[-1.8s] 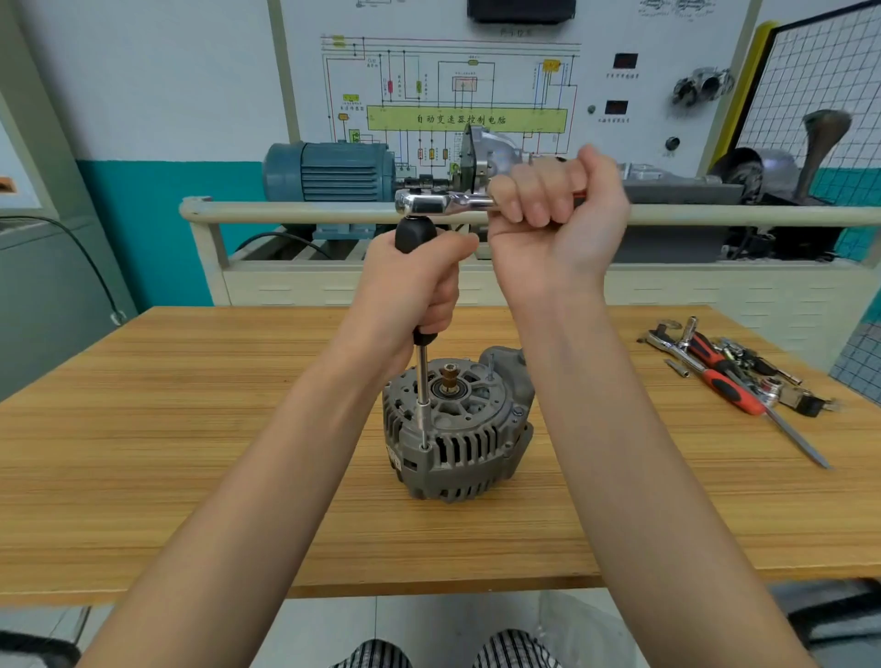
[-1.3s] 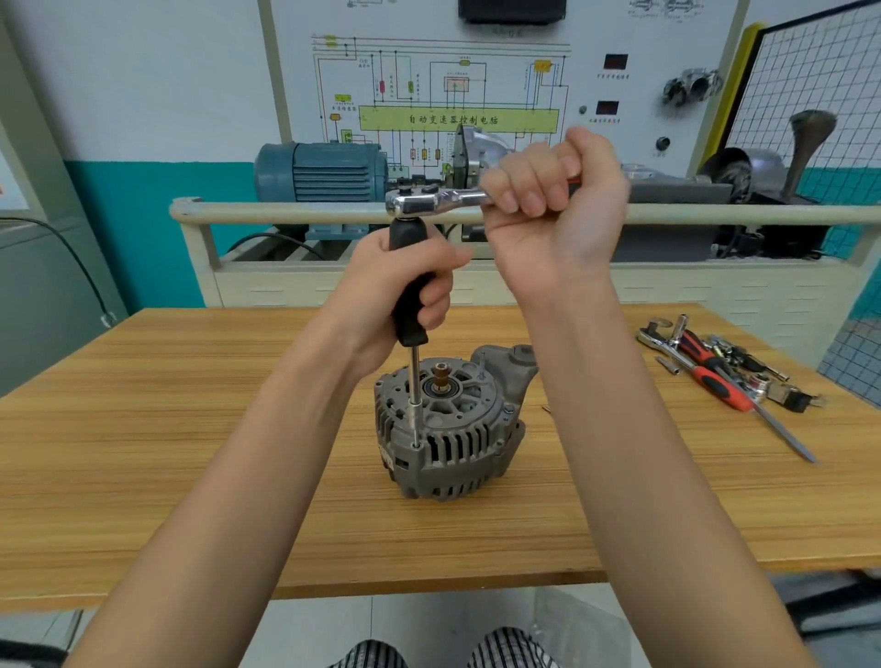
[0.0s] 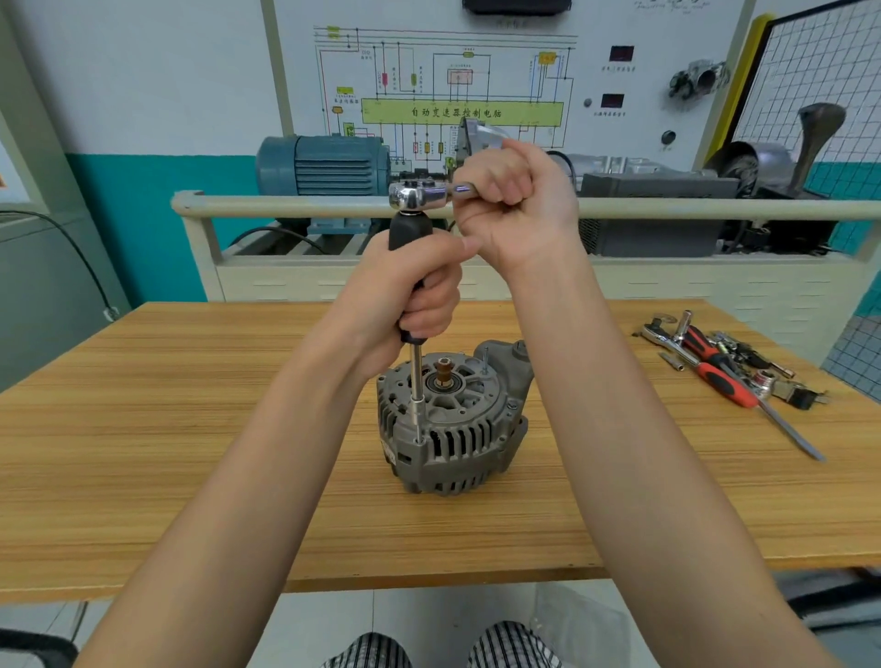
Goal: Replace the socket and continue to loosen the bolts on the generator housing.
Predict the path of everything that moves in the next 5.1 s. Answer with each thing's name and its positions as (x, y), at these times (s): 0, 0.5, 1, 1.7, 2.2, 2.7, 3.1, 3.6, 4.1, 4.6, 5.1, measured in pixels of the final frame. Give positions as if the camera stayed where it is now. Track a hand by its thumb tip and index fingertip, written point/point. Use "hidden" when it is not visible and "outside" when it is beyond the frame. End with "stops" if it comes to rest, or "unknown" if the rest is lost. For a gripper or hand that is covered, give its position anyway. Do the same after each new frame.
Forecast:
left hand: (475, 248)/(425, 282) (464, 253)/(433, 267) (475, 250)/(425, 276) (486, 258)/(440, 277) (458, 245)/(421, 262) (477, 277)/(443, 287) (469, 250)/(421, 275) (475, 250)/(437, 272) (467, 240)/(421, 258) (479, 253)/(437, 272) (483, 249)/(430, 270)
right hand: (501, 141)/(536, 181) (581, 123)/(586, 183) (517, 143)/(548, 180) (534, 130)/(565, 171) (571, 129)/(582, 184) (506, 138)/(539, 181) (549, 135)/(568, 181) (571, 126)/(583, 173) (549, 143)/(564, 180) (574, 126)/(589, 178) (547, 145)/(571, 190)

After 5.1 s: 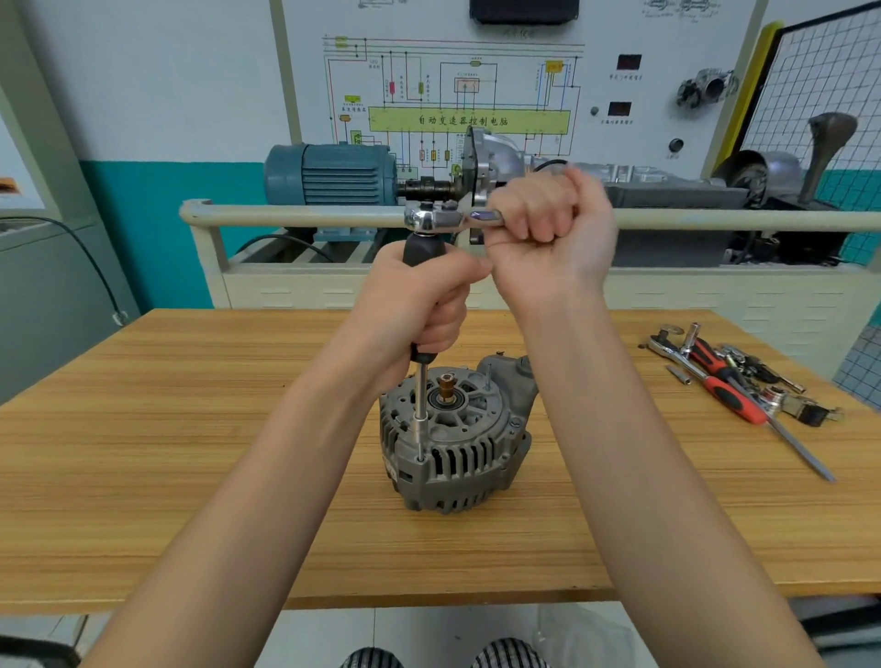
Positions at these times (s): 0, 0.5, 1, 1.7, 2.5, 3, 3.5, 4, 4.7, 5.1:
ratchet wrench with black-handled socket extension: (425, 237) (418, 237) (415, 235) (424, 236) (404, 238) (406, 230) (402, 238) (406, 236) (411, 229) (364, 185)
left hand: (485, 270)/(432, 293) (484, 278)/(441, 298) (477, 265)/(427, 291) (490, 276)/(436, 302) (470, 273)/(438, 291) (456, 259)/(421, 271) (472, 286)/(433, 297) (465, 264)/(420, 288) (474, 262)/(422, 285) (427, 208)/(383, 240)
right hand: (551, 165)/(575, 213) (571, 146)/(585, 195) (547, 159)/(565, 197) (512, 165)/(546, 203) (548, 144)/(569, 193) (564, 155)/(573, 205) (537, 142)/(561, 191) (571, 150)/(578, 201) (509, 160)/(538, 189) (466, 129)/(452, 152)

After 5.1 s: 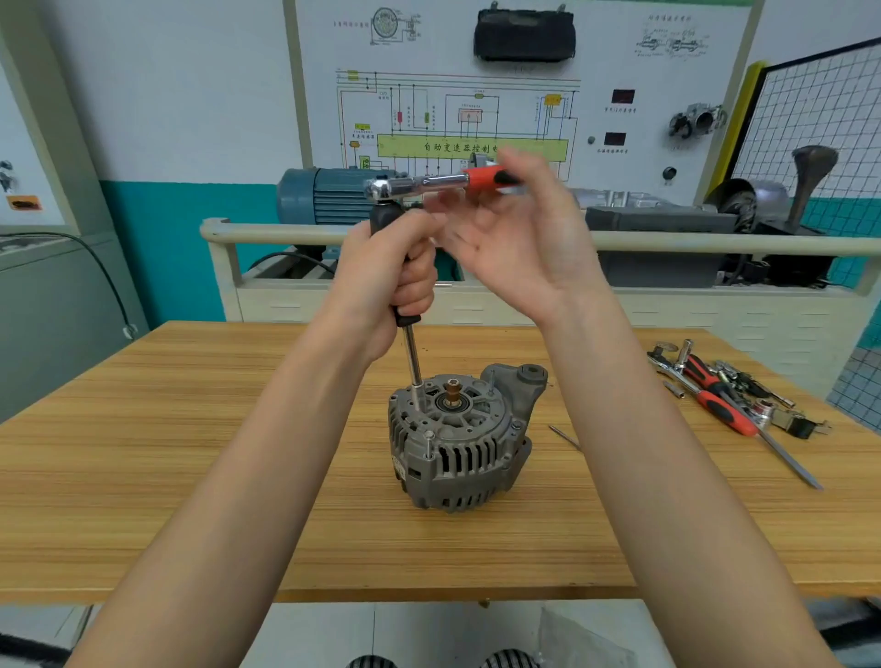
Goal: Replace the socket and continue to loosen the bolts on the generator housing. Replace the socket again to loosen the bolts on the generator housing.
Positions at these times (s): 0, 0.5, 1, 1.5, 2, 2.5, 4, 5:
ratchet wrench with black-handled socket extension: (387, 207) (328, 285) (357, 319) (413, 322) (440, 335) (423, 312) (544, 363) (546, 436)
long thin steel bolt: (429, 442) (426, 430) (423, 417) (574, 357) (572, 423) (569, 433) stops
left hand: (440, 226)/(403, 253) (372, 295)/(345, 319) (393, 327)/(371, 344) (439, 330)/(418, 345) (453, 343)/(429, 353) (444, 317)/(422, 335) (521, 445)/(500, 372) (446, 360)/(442, 365)
right hand: (476, 161)/(462, 179) (401, 452)/(410, 447) (420, 398)/(414, 391) (584, 357)/(596, 348) (576, 437)/(577, 431) (576, 401)/(575, 397) (485, 273)/(496, 288) (459, 375)/(470, 368)

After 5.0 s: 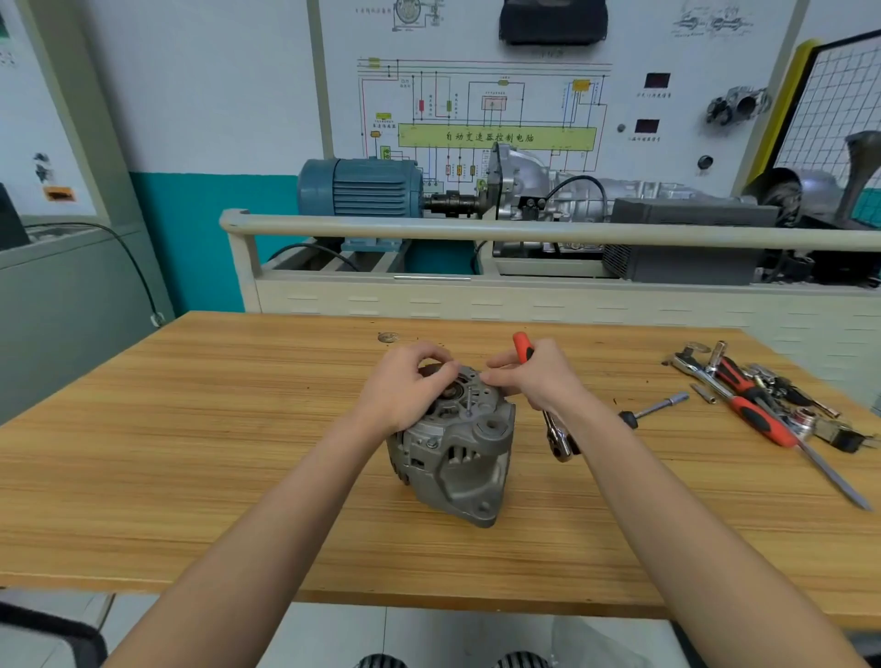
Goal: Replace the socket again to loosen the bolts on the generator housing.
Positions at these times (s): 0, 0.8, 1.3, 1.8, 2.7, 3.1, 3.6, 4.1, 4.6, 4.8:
ratchet wrench with black-handled socket extension: (564, 442) (545, 439) (558, 306) (464, 240) (468, 275) (471, 268) (464, 275) stops
left hand: (461, 360)/(456, 364) (469, 374)/(446, 369) (470, 331)/(447, 310) (511, 280)/(474, 313) (511, 328)/(466, 352) (513, 331)/(464, 351) (514, 342)/(461, 358) (531, 312)/(503, 321) (505, 290)/(470, 312) (504, 291)/(480, 311)
right hand: (474, 375)/(486, 368) (468, 365)/(473, 362) (630, 155)/(619, 198) (609, 139)/(611, 176) (611, 192)/(626, 230) (620, 195)/(631, 238) (614, 217)/(630, 264) (594, 213)/(619, 248) (603, 212)/(619, 252) (617, 219)/(607, 282)

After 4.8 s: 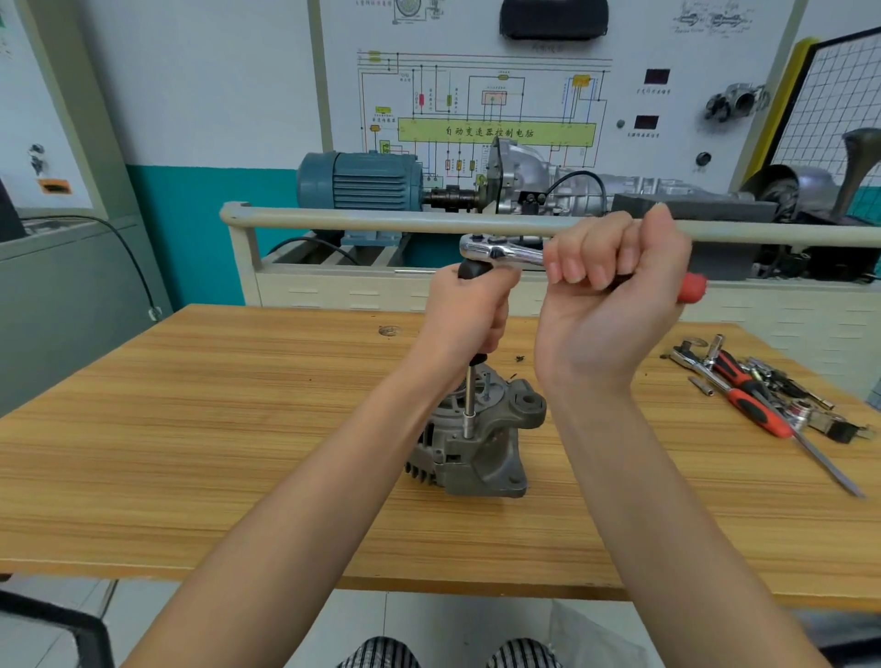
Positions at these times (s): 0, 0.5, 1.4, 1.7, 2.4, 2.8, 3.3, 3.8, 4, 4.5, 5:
ratchet wrench with black-handled socket extension: (476, 264) (481, 262) (482, 262) (487, 258) (469, 261) (477, 259) (457, 261) (468, 263) (469, 261) stops
left hand: (510, 280)/(488, 299) (540, 305)/(499, 320) (536, 302)/(509, 311) (543, 285)/(491, 301) (524, 291)/(497, 300) (528, 285)/(480, 300) (509, 286)/(474, 299) (521, 287)/(474, 305) (506, 289)/(483, 299) (534, 284)/(491, 300) (498, 288)/(482, 298)
right hand: (626, 206)/(617, 267) (576, 203)/(607, 239) (625, 201)/(646, 252) (563, 205)/(597, 234) (607, 191)/(626, 247) (575, 202)/(605, 233) (596, 186)/(606, 252) (602, 196)/(622, 247) (610, 203)/(614, 241) (565, 203)/(588, 242) (595, 207)/(609, 258)

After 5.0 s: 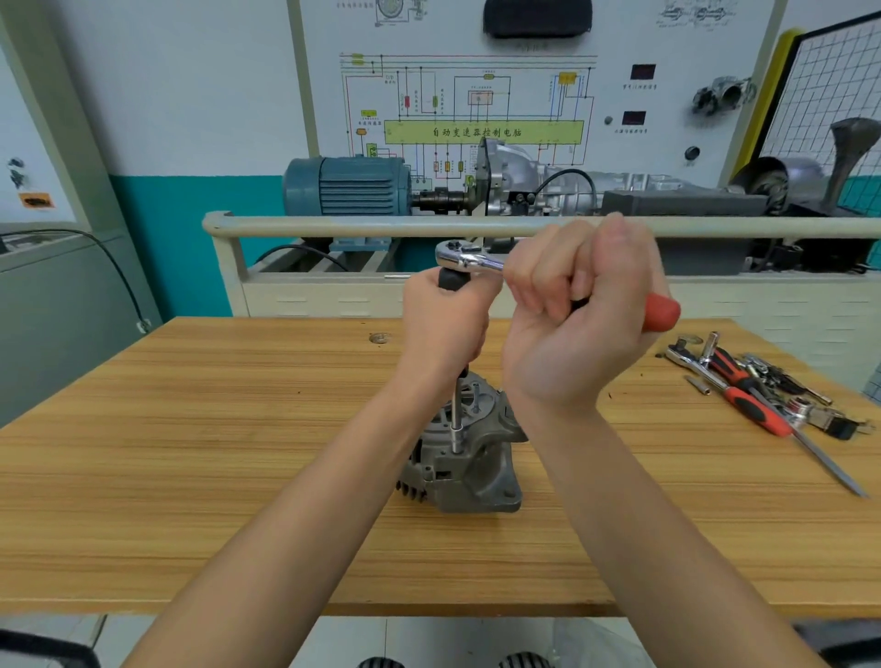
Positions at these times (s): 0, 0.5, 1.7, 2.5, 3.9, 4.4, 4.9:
ratchet wrench with black-handled socket extension: (454, 273) (459, 265) (452, 270) (458, 276) (456, 279) (472, 277) (463, 280)
left hand: (483, 297)/(464, 310) (514, 293)/(464, 314) (478, 371)/(468, 385) (437, 268)/(507, 318) (507, 302)/(472, 331) (540, 313)/(474, 338) (511, 310)/(476, 325)
right hand: (576, 215)/(593, 270) (554, 205)/(582, 242) (578, 194)/(598, 238) (587, 196)/(609, 246) (617, 203)/(624, 283) (565, 215)/(591, 257) (626, 206)/(639, 256)

